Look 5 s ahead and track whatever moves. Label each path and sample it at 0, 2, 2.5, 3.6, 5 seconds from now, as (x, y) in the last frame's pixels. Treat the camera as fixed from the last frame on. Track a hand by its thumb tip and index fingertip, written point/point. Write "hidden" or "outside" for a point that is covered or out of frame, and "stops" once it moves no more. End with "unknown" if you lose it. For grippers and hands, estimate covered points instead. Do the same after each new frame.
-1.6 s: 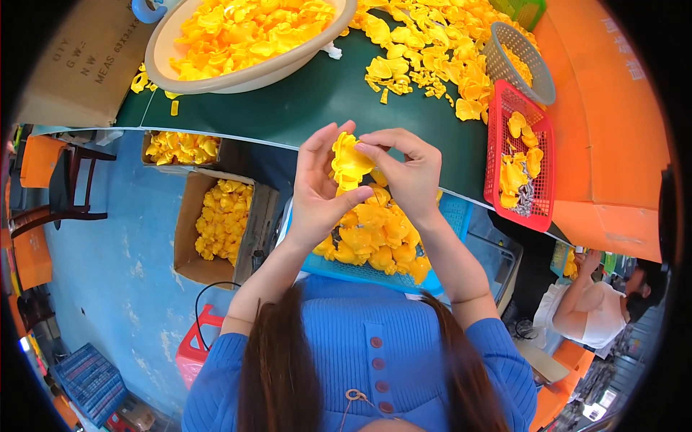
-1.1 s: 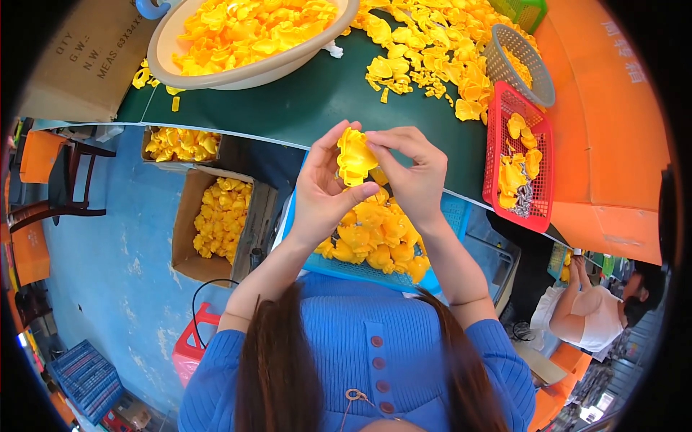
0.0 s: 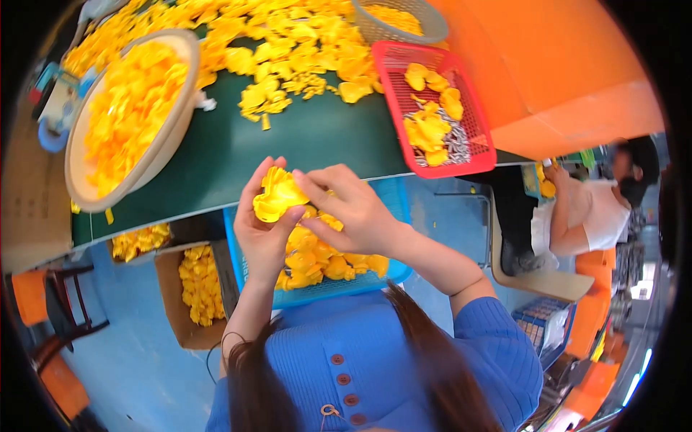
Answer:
yellow plastic toy body shell: (278, 195) (314, 198) (314, 196) (307, 193) (285, 182)
yellow plastic toy side piece: hidden hidden hidden (414, 79) (300, 206)
left hand: (307, 208)/(267, 160) (323, 219)/(311, 169) (320, 216)/(309, 169) (298, 203)/(305, 172) (281, 197)/(292, 175)
right hand: (311, 218)/(302, 174) (347, 180)/(345, 178) (349, 178)/(348, 176) (416, 76)/(421, 75) (304, 167)/(293, 165)

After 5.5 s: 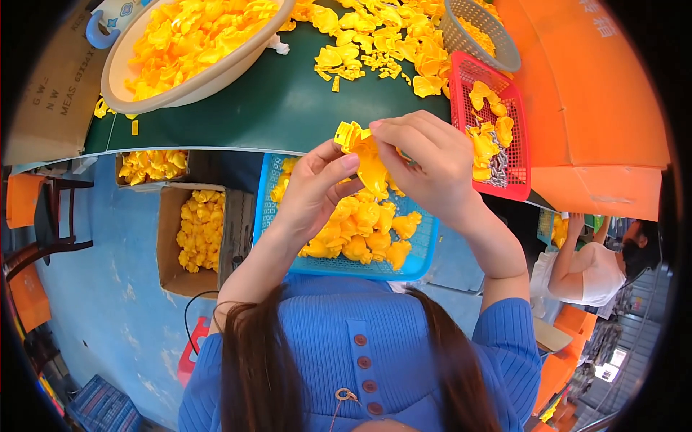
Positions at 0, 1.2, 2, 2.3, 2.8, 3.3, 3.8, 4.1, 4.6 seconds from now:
yellow plastic toy body shell: (355, 143) (364, 152) (306, 148) (271, 146) (255, 157) (255, 160) (300, 153) (311, 155) (328, 160)
small metal pin: hidden hidden (326, 173) (288, 175) (269, 187) (266, 190) (304, 184) (310, 184) (319, 188)
yellow plastic toy side piece: (373, 171) (376, 174) (299, 169) (272, 172) (279, 174) (287, 177) (294, 180) (302, 183) hidden
curved yellow plastic toy cover piece: hidden hidden hidden hidden hidden (347, 95) (384, 115) stops
left hand: (352, 154)/(361, 146) (363, 166)/(359, 139) (337, 165)/(286, 133) (303, 158)/(253, 131) (279, 171)/(233, 143) (284, 174)/(243, 141) (326, 174)/(291, 130) (336, 179)/(304, 128) (346, 190)/(321, 130)
right hand: (385, 138)/(384, 133) (387, 153)/(383, 145) (329, 130)/(329, 135) (292, 132)/(296, 135) (234, 32)/(242, 27) (357, 85)/(355, 74) (373, 154)/(377, 130) (383, 136)/(389, 105) (383, 140)/(390, 113)

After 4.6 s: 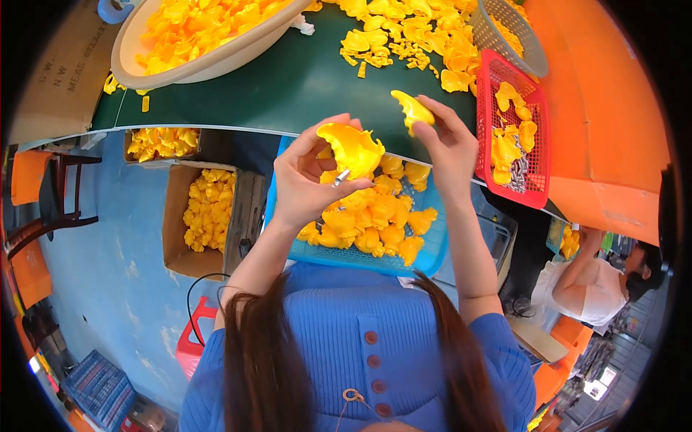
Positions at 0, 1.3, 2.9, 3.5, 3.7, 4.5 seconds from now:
yellow plastic toy body shell: (353, 149) (365, 160) (374, 166) (366, 160) (356, 160) (355, 174)
small metal pin: (341, 178) (354, 179) (368, 185) (355, 186) (350, 186) (326, 189)
curved yellow plastic toy cover piece: (413, 110) (364, 146) (372, 154) (363, 148) (352, 150) (350, 166)
left hand: (369, 182)/(347, 116) (374, 187)/(358, 127) (383, 195)/(360, 127) (387, 206)/(369, 113) (381, 198)/(361, 120) (366, 209)/(351, 143)
right hand: (409, 132)/(419, 105) (370, 173)/(376, 135) (377, 184)/(376, 141) (366, 188)/(384, 153) (356, 194)/(375, 162) (373, 196)/(376, 149)

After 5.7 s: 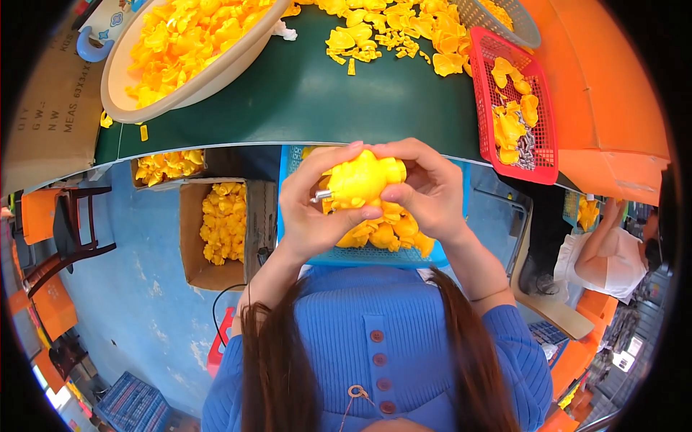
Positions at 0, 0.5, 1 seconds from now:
yellow plastic toy body shell: (361, 180) (359, 178) (368, 166)
small metal pin: (321, 195) (356, 185) (359, 149)
left hand: (380, 218)/(358, 152) (368, 196)/(344, 149) (363, 187)/(351, 163)
right hand: (385, 198)/(375, 151) (371, 191)/(362, 140) (388, 176)/(373, 141)

